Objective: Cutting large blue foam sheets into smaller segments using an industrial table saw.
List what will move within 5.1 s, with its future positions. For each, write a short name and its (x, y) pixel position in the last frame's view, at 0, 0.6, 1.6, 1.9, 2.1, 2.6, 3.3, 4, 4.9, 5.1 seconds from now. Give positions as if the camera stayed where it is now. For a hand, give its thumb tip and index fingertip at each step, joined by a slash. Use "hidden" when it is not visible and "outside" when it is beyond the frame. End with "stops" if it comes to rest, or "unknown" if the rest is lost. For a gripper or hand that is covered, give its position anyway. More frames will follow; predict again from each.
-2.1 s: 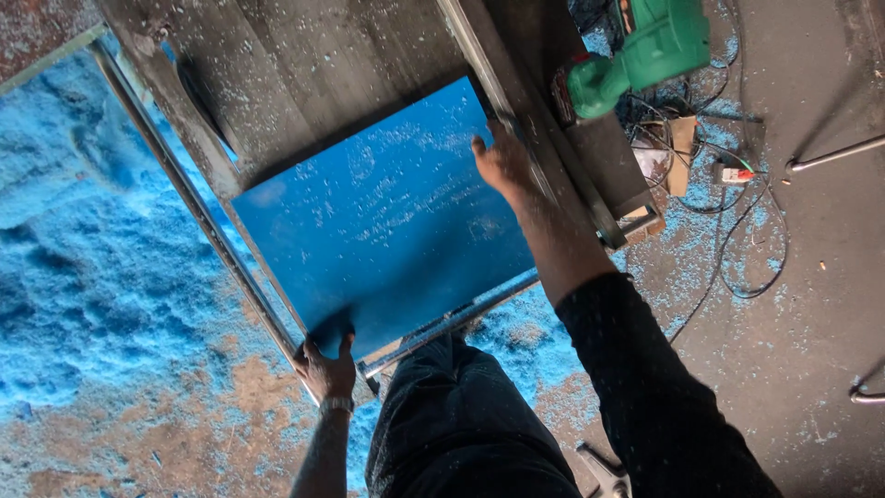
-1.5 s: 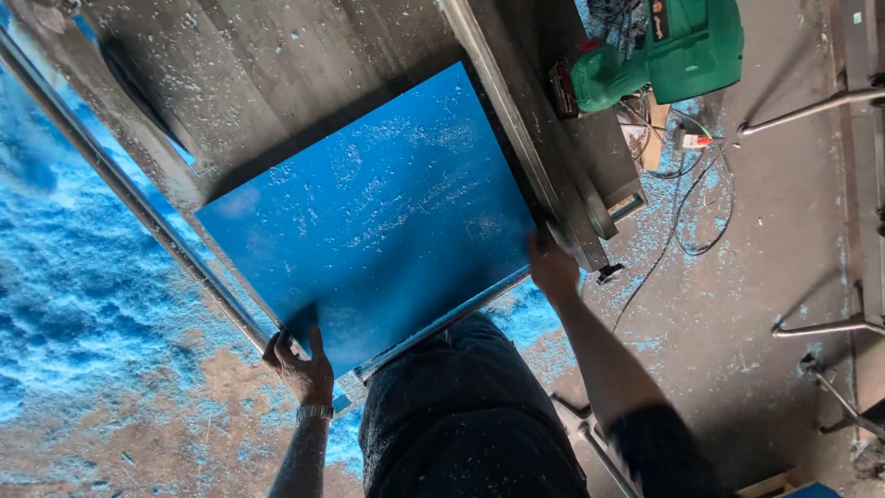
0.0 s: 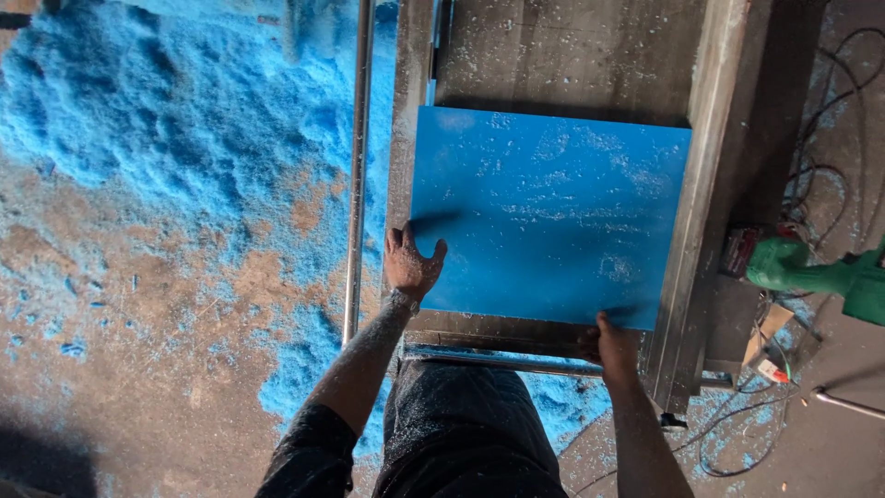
blue foam sheet: (548, 217) (529, 219) (545, 204) (547, 201) (545, 196) (536, 193) (542, 180) (529, 169) (514, 75) (514, 67)
left hand: (441, 244)/(404, 220) (490, 315)/(486, 246) (498, 297)/(495, 221) (501, 294)/(498, 219) (503, 291)/(497, 217) (507, 292)/(495, 213) (510, 285)/(496, 203) (499, 272)/(482, 191) (499, 211)/(490, 121) (498, 206)/(491, 116)
right hand: (600, 312)/(602, 311) (522, 320)/(547, 267) (528, 294)/(558, 247) (530, 292)/(560, 245) (529, 292)/(560, 244) (527, 287)/(558, 238) (528, 278)/(558, 228) (518, 266)/(546, 213) (524, 205)/(552, 147) (525, 198)/(553, 139)

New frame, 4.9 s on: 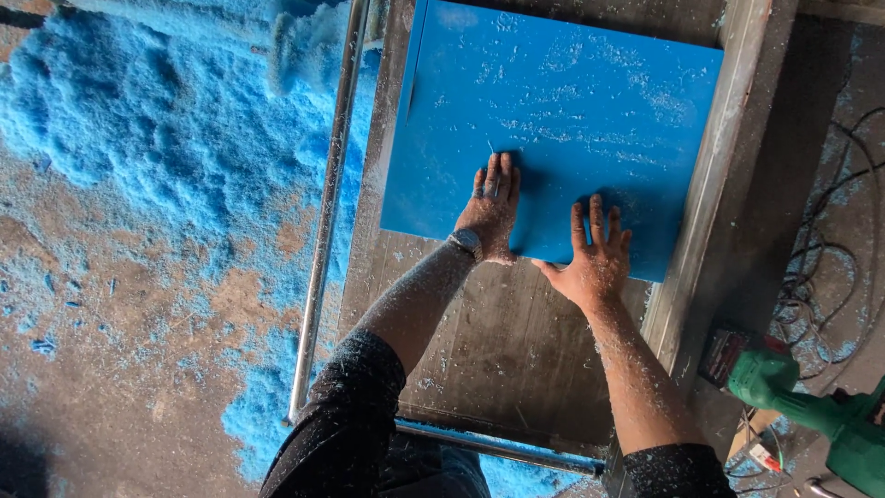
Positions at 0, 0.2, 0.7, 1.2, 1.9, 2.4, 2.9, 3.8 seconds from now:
blue foam sheet: (548, 138) (549, 130) (533, 101) (535, 80) outside outside stops
left hand: (511, 264)/(511, 168) (510, 259)/(513, 162) (513, 229)/(510, 146) (514, 205)/(511, 122) (530, 116)/(532, 18) (596, 202)/(593, 162) unknown
right hand: (539, 260)/(577, 204) (541, 253)/(579, 196) (525, 229)/(565, 167) (526, 206)/(564, 143) (527, 259)/(554, 228) (518, 258)/(546, 228) (526, 301)/(560, 284) (280, 289)/(297, 289)

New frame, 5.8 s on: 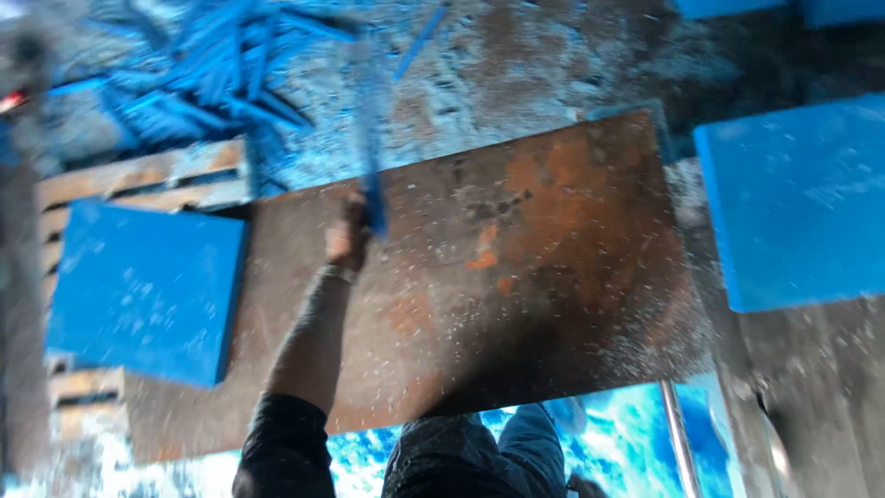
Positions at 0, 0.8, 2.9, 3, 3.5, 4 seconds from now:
blue foam sheet: (809, 205) (762, 173) (83, 478) outside (119, 407) (266, 328)
narrow blue foam strip: (369, 141) (375, 58) (375, 58) (375, 58) (375, 58) hidden
left hand: (367, 216)/(366, 215) (622, 145)/(628, 136) (80, 306)/(78, 309) (58, 316)/(59, 304) (133, 410)/(119, 399) (165, 346)/(172, 335)
right hand: (570, 461)/(566, 466) (527, 333)/(602, 318) outside outside (403, 421)/(415, 420) (376, 354)/(413, 354)

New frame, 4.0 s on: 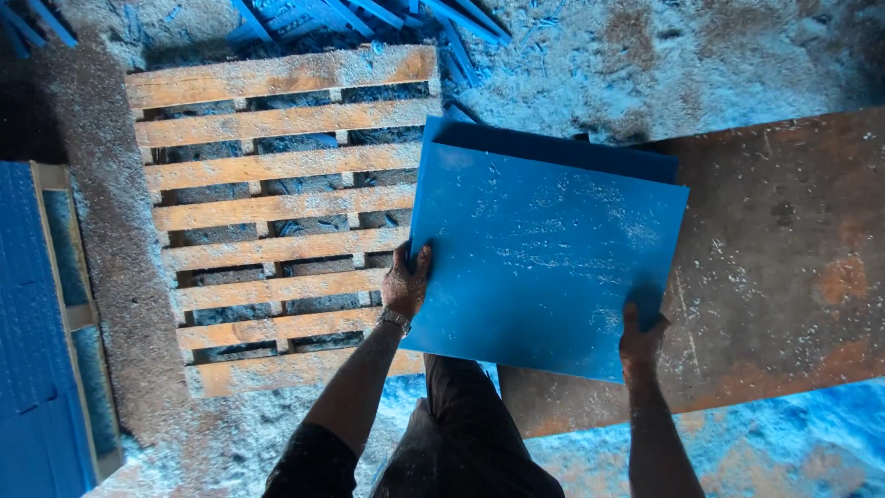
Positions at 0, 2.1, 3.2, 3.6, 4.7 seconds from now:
blue foam sheet: (542, 260) (152, 123) outside outside outside
left hand: (426, 253)/(407, 239) (86, 241)/(50, 222) outside/(27, 251) outside/(21, 252) (63, 259)/(129, 235)
right hand: (627, 308)/(652, 314) outside outside outside outside

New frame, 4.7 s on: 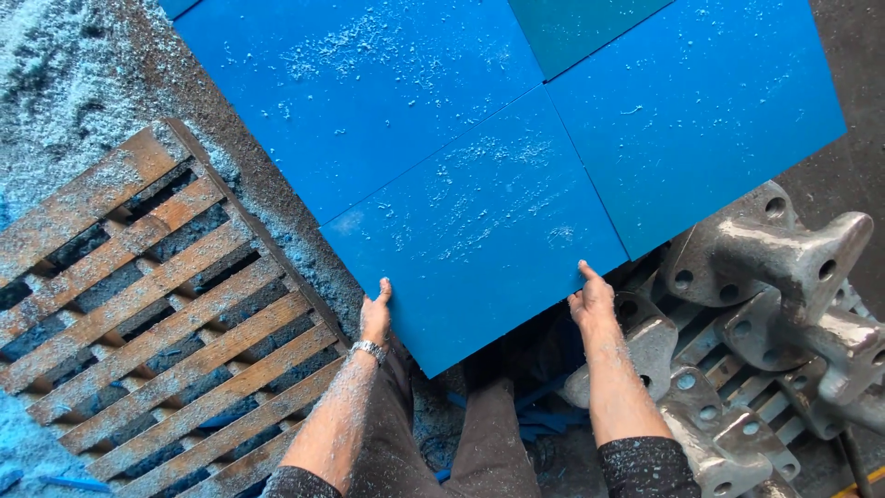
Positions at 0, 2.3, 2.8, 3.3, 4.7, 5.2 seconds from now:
right hand: (582, 261)/(578, 261) (28, 404)/(60, 391) outside outside outside outside

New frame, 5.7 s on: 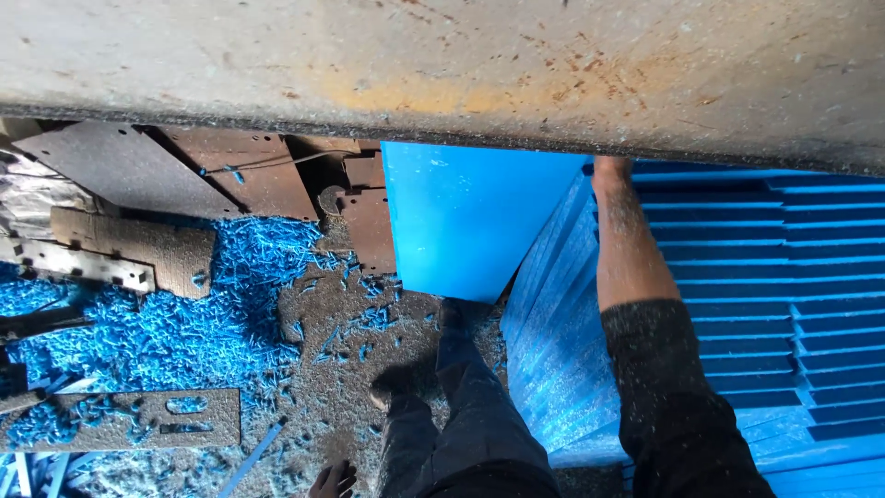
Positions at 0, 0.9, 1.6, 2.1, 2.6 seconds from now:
blue foam sheet: (550, 270) (515, 382) (472, 453) outside outside
right hand: (636, 114)/(613, 97) (665, 427)/(633, 403) (549, 423)/(550, 439) unknown

